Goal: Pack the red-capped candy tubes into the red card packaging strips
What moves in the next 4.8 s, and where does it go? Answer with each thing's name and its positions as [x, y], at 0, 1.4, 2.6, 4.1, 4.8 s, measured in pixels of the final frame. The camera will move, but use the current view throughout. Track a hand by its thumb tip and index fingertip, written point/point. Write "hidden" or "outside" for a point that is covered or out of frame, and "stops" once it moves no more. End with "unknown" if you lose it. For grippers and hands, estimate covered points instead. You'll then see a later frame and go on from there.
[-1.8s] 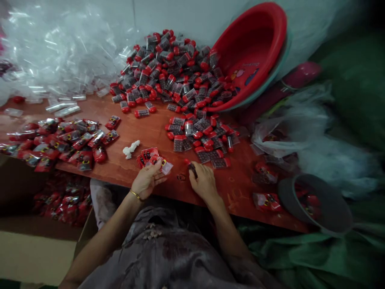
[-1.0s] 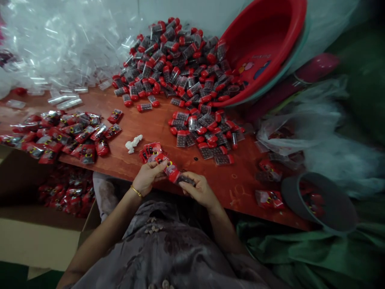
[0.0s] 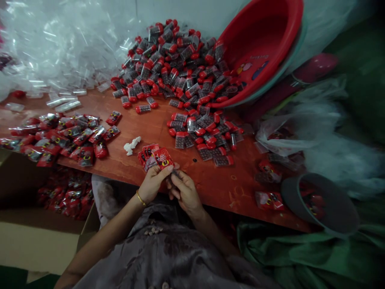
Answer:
red printed packaging sleeve: hidden [153, 155] [153, 155] [162, 152] [167, 148]
left hand: [174, 167]/[178, 171] [110, 141]/[108, 137] [155, 157]/[155, 151] [162, 150]/[162, 145] [167, 150]/[164, 156]
right hand: [171, 174]/[169, 178] [195, 165]/[196, 156] [194, 165]/[193, 161] [175, 154]/[168, 154] [171, 150]/[169, 155]

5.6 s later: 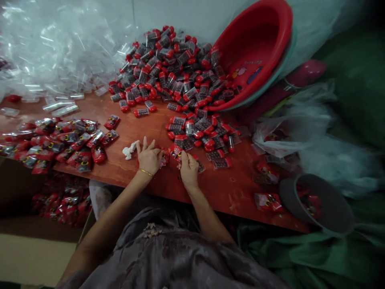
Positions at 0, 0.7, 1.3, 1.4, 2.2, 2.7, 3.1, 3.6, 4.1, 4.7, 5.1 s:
red printed packaging sleeve: [176, 155] [175, 162] [171, 162] [172, 162] [173, 171] [170, 163] [169, 158] [167, 156] [165, 161] hidden hidden
red-capped candy tube: [199, 165] [199, 165] [197, 164] [197, 166] [183, 182] [178, 172] [174, 168] [172, 166] [172, 168] hidden hidden
red-capped candy tube: [222, 163] [222, 163] [222, 163] [222, 163] [222, 163] [222, 163] [222, 163] [222, 163] [222, 163] [204, 166] [194, 168]
left hand: [163, 150]/[162, 148] [175, 158]/[172, 162] [168, 155]/[164, 162] [169, 156]/[166, 162] [173, 164]/[170, 164] [181, 170]/[177, 169] [179, 166]/[177, 168] [169, 162]/[173, 170] [173, 166]/[172, 174] [84, 137]/[101, 138] [163, 158]/[163, 155]
right hand: [183, 152]/[179, 162] [180, 161]/[175, 170] [195, 168]/[201, 159] [197, 169]/[198, 162] [188, 182]/[182, 179] [186, 177]/[180, 173] [180, 172]/[176, 172] [178, 174]/[175, 178] [173, 173]/[174, 177] [209, 165]/[217, 158] [189, 170]/[191, 163]

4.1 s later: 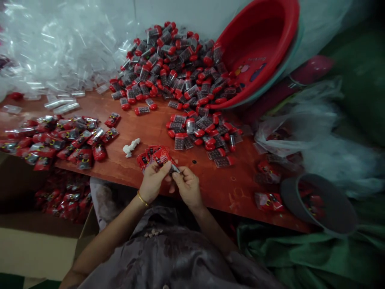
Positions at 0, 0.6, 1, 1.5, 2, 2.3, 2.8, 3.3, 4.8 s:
red printed packaging sleeve: hidden [158, 157] [158, 157] [171, 151] [173, 163] [172, 162] [172, 161] [175, 168] [170, 159]
red-capped candy tube: [224, 161] [204, 165] [193, 167] [201, 166] [201, 166] [201, 167] [200, 169] [188, 183] [175, 169]
left hand: [172, 164]/[171, 171] [84, 134]/[101, 135] [162, 156]/[163, 153] [167, 156]/[167, 148] [175, 164]/[171, 163] [172, 157]/[165, 161] [168, 157]/[166, 161] [173, 162]/[170, 166] [179, 166]/[179, 170]
right hand: [172, 171]/[173, 174] [209, 163]/[217, 156] [188, 168]/[191, 161] [172, 156]/[168, 156] [175, 163]/[172, 168] [191, 159]/[195, 158] [201, 175]/[205, 168] [194, 184]/[187, 182] [182, 173]/[178, 171]

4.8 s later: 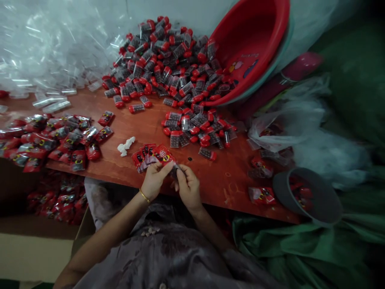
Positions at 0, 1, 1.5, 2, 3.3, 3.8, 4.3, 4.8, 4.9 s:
red-capped candy tube: [171, 166] [166, 162] [161, 164] hidden hidden hidden hidden hidden hidden
red printed packaging sleeve: hidden hidden hidden [149, 154] [149, 154] [149, 154] [158, 148] [166, 155] [168, 155]
red-capped candy tube: [208, 153] [208, 153] [208, 153] [203, 152] [191, 162] [192, 163] [195, 161] stops
left hand: [174, 164]/[174, 168] [170, 162]/[171, 168] [168, 162]/[170, 166] [75, 132]/[96, 136] [144, 149]/[142, 140] [156, 150]/[156, 148] [159, 152]/[158, 143] [168, 153]/[167, 157] [169, 153]/[168, 158]
right hand: [178, 170]/[174, 168] [172, 165]/[170, 166] [167, 169]/[168, 172] [195, 153]/[201, 146] [189, 162]/[189, 157] [188, 163]/[188, 159] [162, 149]/[159, 157] [169, 158]/[167, 165] [170, 157]/[170, 167]

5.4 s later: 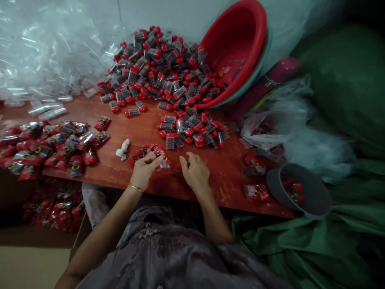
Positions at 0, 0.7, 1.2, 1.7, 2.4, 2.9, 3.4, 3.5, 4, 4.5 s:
red printed packaging sleeve: [161, 158] [162, 159] [164, 162] [167, 168] [168, 158] [164, 157] [140, 157] [139, 158] stops
red-capped candy tube: [188, 161] [186, 164] [178, 178] [176, 176] [175, 166] [169, 164] [147, 161] [146, 161] [144, 162] [139, 161]
left hand: [165, 157]/[160, 161] [162, 156]/[159, 161] [164, 158]/[163, 163] [166, 160]/[165, 165] [173, 168]/[171, 166] [172, 165]/[172, 167] [158, 164]/[159, 164] [155, 164]/[156, 163] [151, 164]/[155, 168] [145, 162]/[149, 167]
right hand: [181, 159]/[182, 157] [187, 167]/[189, 163] [184, 180]/[183, 179] [182, 176]/[181, 177] [182, 172]/[179, 172] [174, 170]/[171, 168] [161, 164]/[162, 164] [158, 165]/[158, 159] [156, 167]/[150, 159] [152, 163]/[147, 159]

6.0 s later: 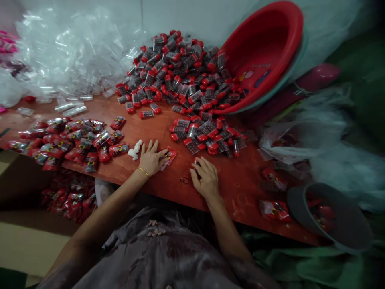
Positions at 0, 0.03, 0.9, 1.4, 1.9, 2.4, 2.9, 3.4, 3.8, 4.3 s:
red printed packaging sleeve: [169, 157] [170, 156] [173, 152] [173, 162] [172, 164] [170, 167] [170, 168] [170, 165] [171, 169] [176, 169]
red-capped candy tube: [196, 164] [196, 164] [199, 167] [199, 167] [204, 166] [200, 167] [196, 168] [200, 171] [190, 185] [186, 180]
left hand: [167, 158]/[167, 150] [167, 158]/[168, 151] [171, 156]/[168, 145] [177, 167]/[174, 170] [174, 161]/[170, 165] [170, 160]/[169, 165] [169, 160]/[168, 165] [167, 158]/[167, 164] [172, 161]/[169, 168] [180, 170]/[176, 168]
right hand: [193, 169]/[191, 165] [193, 169]/[191, 165] [174, 155]/[171, 163] [177, 168]/[181, 178] [198, 166]/[206, 164] [202, 172]/[202, 162] [196, 171]/[199, 158] [198, 174]/[199, 172] [191, 186]/[189, 185] [187, 181]/[185, 181]

